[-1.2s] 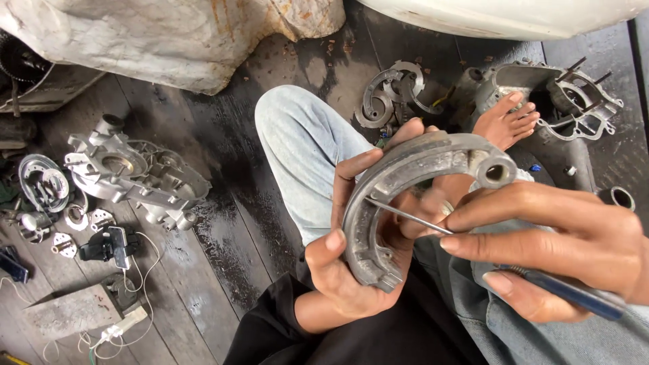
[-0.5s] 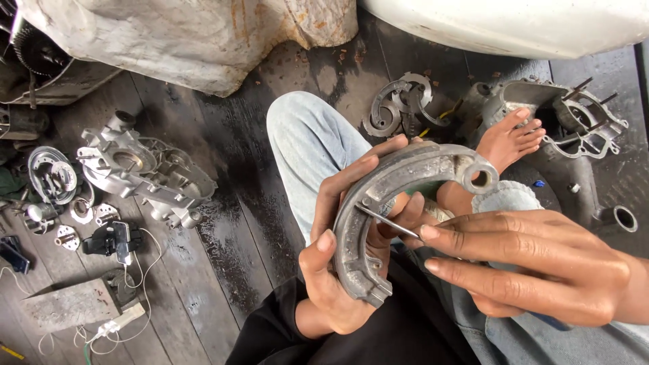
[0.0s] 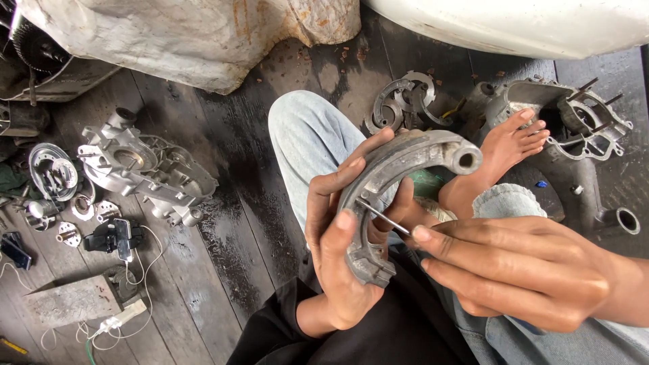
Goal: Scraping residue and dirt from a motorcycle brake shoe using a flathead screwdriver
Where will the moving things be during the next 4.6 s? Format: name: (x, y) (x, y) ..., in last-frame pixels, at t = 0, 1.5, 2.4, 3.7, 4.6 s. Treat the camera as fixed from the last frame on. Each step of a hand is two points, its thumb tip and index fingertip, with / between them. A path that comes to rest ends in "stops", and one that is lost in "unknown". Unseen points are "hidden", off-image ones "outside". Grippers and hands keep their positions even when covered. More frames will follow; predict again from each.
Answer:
curved metal brake shoe: (383, 170) (373, 170) (369, 165) (427, 208) (423, 207)
blue-handled flathead screwdriver: (451, 264) (430, 245) (435, 243) (498, 300) (486, 302)
left hand: (349, 210)/(362, 175) (336, 200)/(349, 170) (320, 196)/(358, 161) (423, 214)/(463, 195) (406, 198)/(449, 195)
right hand: (460, 302)/(432, 260) (428, 256)/(424, 243) (438, 269)/(419, 235) (448, 294)/(498, 297) (431, 280)/(491, 284)

